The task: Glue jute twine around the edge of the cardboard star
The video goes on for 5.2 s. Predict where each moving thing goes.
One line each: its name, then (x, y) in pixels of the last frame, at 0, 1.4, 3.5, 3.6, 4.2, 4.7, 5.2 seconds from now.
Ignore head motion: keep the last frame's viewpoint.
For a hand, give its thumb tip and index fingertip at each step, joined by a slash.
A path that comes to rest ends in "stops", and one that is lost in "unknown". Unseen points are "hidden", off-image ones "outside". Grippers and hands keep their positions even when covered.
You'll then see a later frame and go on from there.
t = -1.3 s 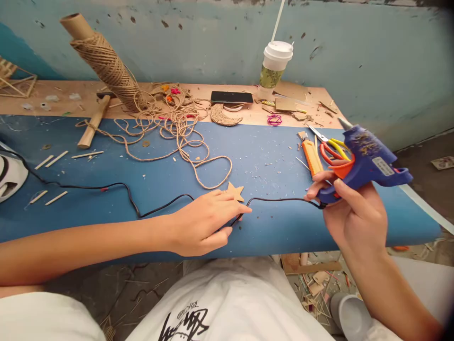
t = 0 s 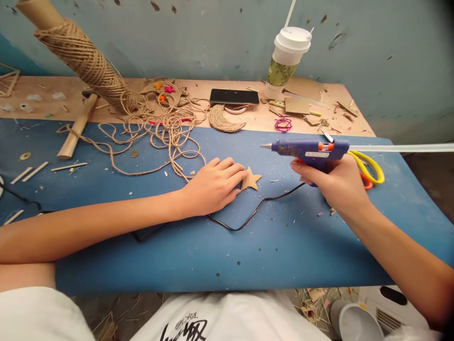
blue hot glue gun: (316, 154) (290, 162) (296, 152) (295, 154) (292, 161) stops
loose jute twine: (170, 142) (170, 142) hidden (180, 140) (182, 158) stops
left hand: (239, 188)/(245, 176) (230, 207)/(247, 194) unknown
right hand: (291, 167)/(297, 167) (288, 170)/(302, 176) (288, 167)/(309, 170) (288, 167)/(308, 171) (289, 170)/(306, 177) stops

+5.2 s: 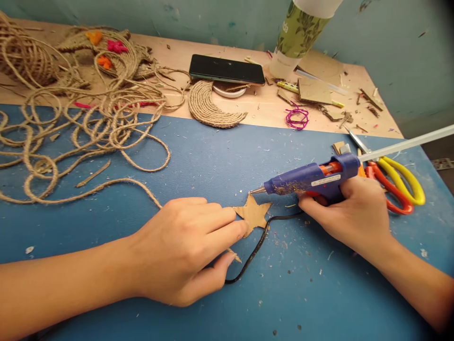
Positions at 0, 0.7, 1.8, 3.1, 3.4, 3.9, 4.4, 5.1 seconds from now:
left hand: (228, 248)/(241, 239) (228, 248)/(244, 235) (230, 246)/(249, 231) stops

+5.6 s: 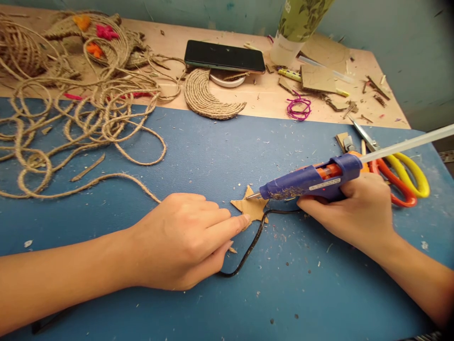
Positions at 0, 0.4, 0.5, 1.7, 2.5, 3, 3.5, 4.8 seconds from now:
right hand: (309, 190)/(341, 209) (307, 190)/(332, 206) (309, 190)/(341, 209) (309, 190)/(342, 207) (313, 187)/(348, 205) (315, 188)/(355, 204) (315, 189)/(354, 205) (308, 191)/(344, 212)

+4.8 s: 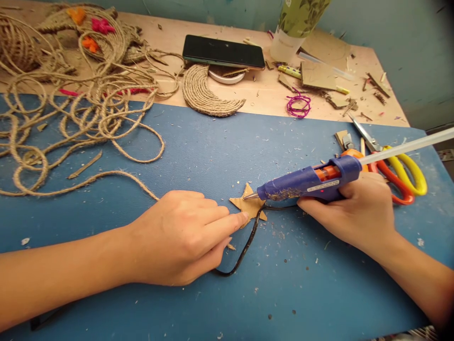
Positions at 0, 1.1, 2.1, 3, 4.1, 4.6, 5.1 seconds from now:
blue hot glue gun: (310, 182) (306, 183) (301, 183) (305, 185) (310, 184) (348, 178) (361, 143)
loose jute twine: (132, 176) (131, 178) (130, 178) (131, 178) (132, 178) (132, 178) (122, 207)
left hand: (226, 233)/(242, 224) (224, 231)/(243, 222) (225, 233)/(238, 226) (226, 231)/(243, 222) (226, 232)/(237, 227) (225, 232)/(240, 227) (236, 298)/(256, 272)
right hand: (307, 189)/(342, 209) (303, 190)/(341, 211) (301, 192)/(332, 211) (303, 193)/(337, 213) (309, 192)/(351, 214) (321, 187)/(355, 210) (333, 160)/(358, 176)

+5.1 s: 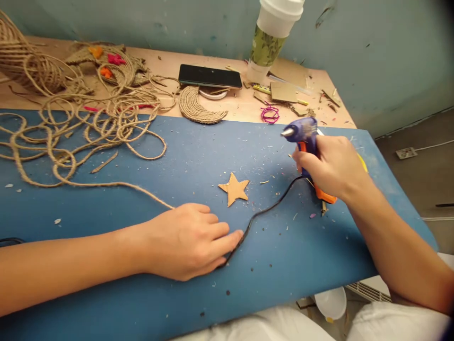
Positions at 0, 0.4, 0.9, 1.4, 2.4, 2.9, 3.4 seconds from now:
blue hot glue gun: (304, 137) (272, 142) (265, 176) stops
cardboard star: (234, 189) (234, 189) (231, 186) (242, 208) (250, 207) (228, 235) (231, 226)
loose jute twine: (138, 189) (124, 197) (114, 209) (66, 235) (104, 226) (86, 231) (108, 209)
left hand: (225, 253)/(239, 235) (229, 251)/(227, 226) (223, 264)/(222, 244) (185, 241)/(166, 260) (212, 258)/(203, 267) (217, 227)/(207, 238) (215, 229)/(213, 235)
right hand: (292, 151)/(310, 162) (268, 133)/(290, 146) (229, 203)/(245, 185) (257, 217)/(248, 203) (266, 212)/(248, 191) (232, 239)/(234, 226) (252, 204)/(253, 207)

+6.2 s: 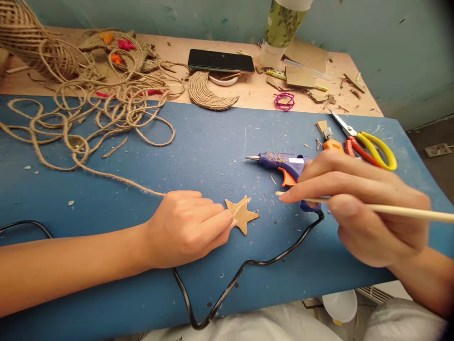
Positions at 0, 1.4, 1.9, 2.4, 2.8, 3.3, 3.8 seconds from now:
loose jute twine: (131, 184) (147, 182) (148, 182) (147, 182) (147, 182) (144, 182) (144, 180)
long wooden skewer: (376, 208) (325, 212) (324, 210) (321, 220) (321, 219) (321, 225) (321, 229)
left hand: (229, 216)/(209, 234) (229, 210)/(210, 229) (228, 209)/(210, 227) (229, 211)/(212, 227) (231, 210)/(215, 225) (227, 208)/(222, 211) (226, 195)/(223, 201)
right hand: (323, 195)/(292, 199) (270, 204)/(265, 203) (276, 203)/(272, 203) (267, 212)/(263, 207) (270, 214)/(265, 208) (267, 215)/(264, 210) (265, 216)/(262, 210)

